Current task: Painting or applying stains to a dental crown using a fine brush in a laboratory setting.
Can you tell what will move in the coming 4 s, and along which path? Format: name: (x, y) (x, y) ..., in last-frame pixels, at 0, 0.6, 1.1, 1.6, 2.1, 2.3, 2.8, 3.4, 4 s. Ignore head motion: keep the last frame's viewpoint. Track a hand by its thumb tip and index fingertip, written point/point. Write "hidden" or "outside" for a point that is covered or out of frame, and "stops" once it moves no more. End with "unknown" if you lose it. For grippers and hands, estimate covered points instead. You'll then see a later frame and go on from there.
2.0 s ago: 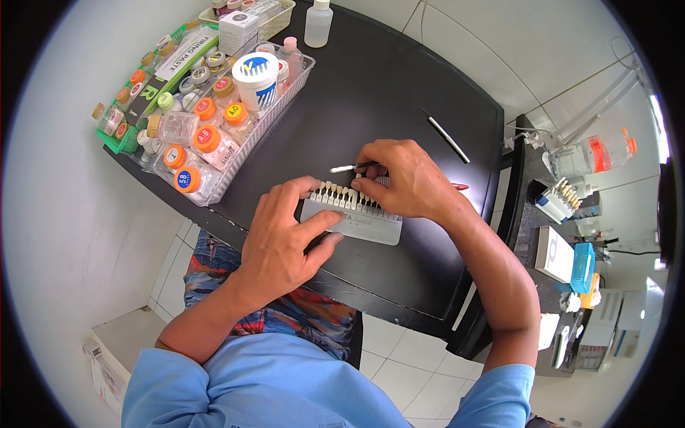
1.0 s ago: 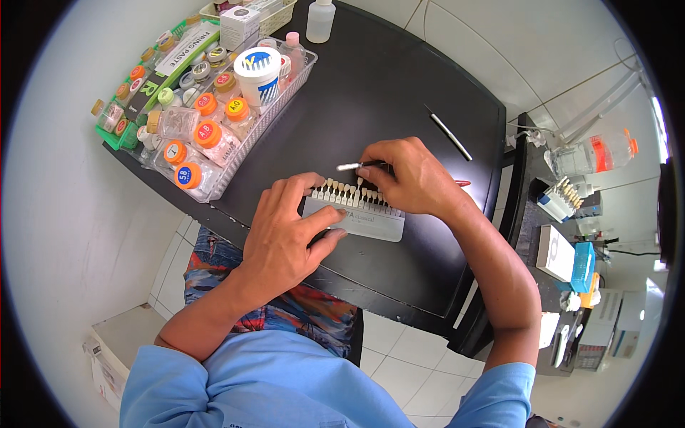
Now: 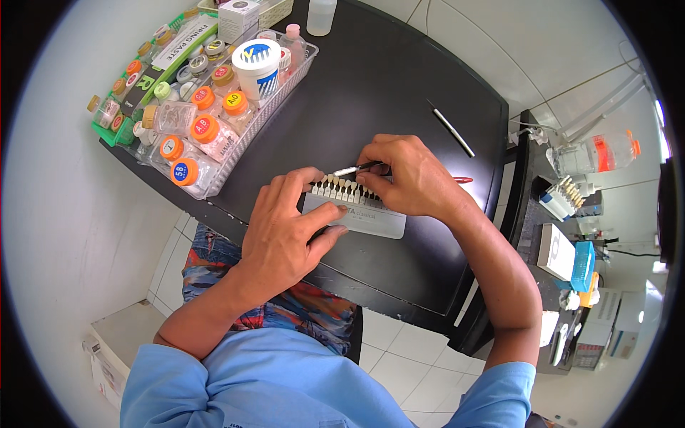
black fine brush with white end: (368, 166) (367, 171) (366, 171) (362, 177) (360, 176) (358, 177) (390, 166) (389, 178) (386, 180)
left hand: (336, 233)/(336, 214) (335, 233)/(335, 212) (335, 233)/(334, 214) (335, 232)/(334, 213) (334, 233)/(335, 214) (332, 233)/(333, 214) (336, 233)/(339, 212) (335, 234)/(339, 211) (339, 229)/(347, 204)
right hand: (367, 179)/(366, 170) (364, 182)/(366, 174) (363, 182)/(360, 172) (357, 189)/(358, 178) (354, 188)/(354, 178) (350, 190)/(354, 180) (384, 173)/(385, 164) (383, 190)/(380, 179) (381, 193)/(381, 180)

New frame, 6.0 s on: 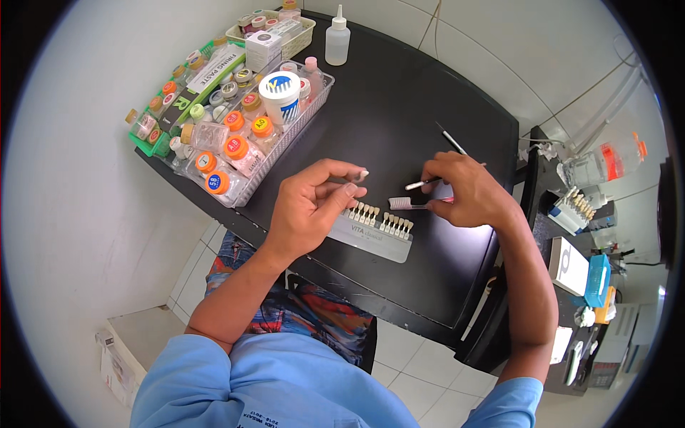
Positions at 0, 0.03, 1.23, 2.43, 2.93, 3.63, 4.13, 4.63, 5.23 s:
black fine brush with white end: (435, 180) (434, 182) (463, 152) (444, 182) (443, 177) (449, 184) (443, 191) (450, 185) (440, 201)
single tooth shade tab: (358, 180) (356, 178) (359, 187) (362, 195) (362, 195) (363, 193) (363, 188) stops
red toothbrush: (425, 205) (425, 205) (410, 160) stops
left hand: (354, 189)/(363, 176) (351, 185)/(359, 173) (353, 199)/(359, 191) (356, 206)/(363, 196) (356, 207)/(365, 196) (356, 205)/(365, 195) (357, 197)/(365, 185) (358, 197)/(365, 178) (359, 197)/(367, 177)
right hand: (430, 199)/(430, 185) (435, 201)/(433, 187) (448, 143)/(454, 143) (404, 184)/(402, 178) (401, 182)/(401, 180) (400, 186)/(402, 180) (398, 190)/(400, 182) (403, 182)/(409, 173) (399, 194)/(399, 188)

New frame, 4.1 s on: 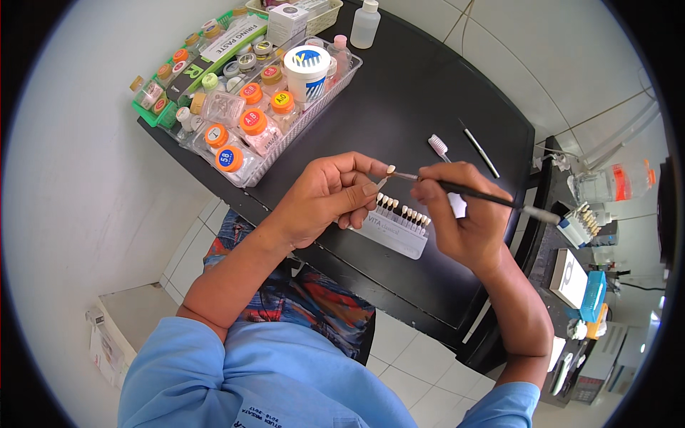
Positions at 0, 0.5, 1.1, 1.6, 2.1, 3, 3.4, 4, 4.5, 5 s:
black fine brush with white end: (469, 192) (478, 186) (467, 202) (487, 176) (442, 187) (481, 180) (471, 199) (464, 205) (465, 194) (500, 160)
left hand: (379, 187)/(386, 175) (381, 188)/(387, 168) (381, 187)/(389, 168) (379, 187)/(384, 181) (382, 191)/(379, 191) (381, 195)/(384, 178) (380, 197)/(384, 177) (382, 198)/(385, 180) (383, 202)/(385, 184) (379, 188)/(385, 177)
right hand: (423, 185)/(426, 176) (429, 177)/(438, 168) (425, 189)/(427, 183) (450, 165)/(448, 155) (408, 191)/(407, 176) (458, 168)/(435, 159) (425, 183)/(428, 177) (414, 196)/(417, 187) (417, 191)/(421, 182) (473, 141)/(465, 137)

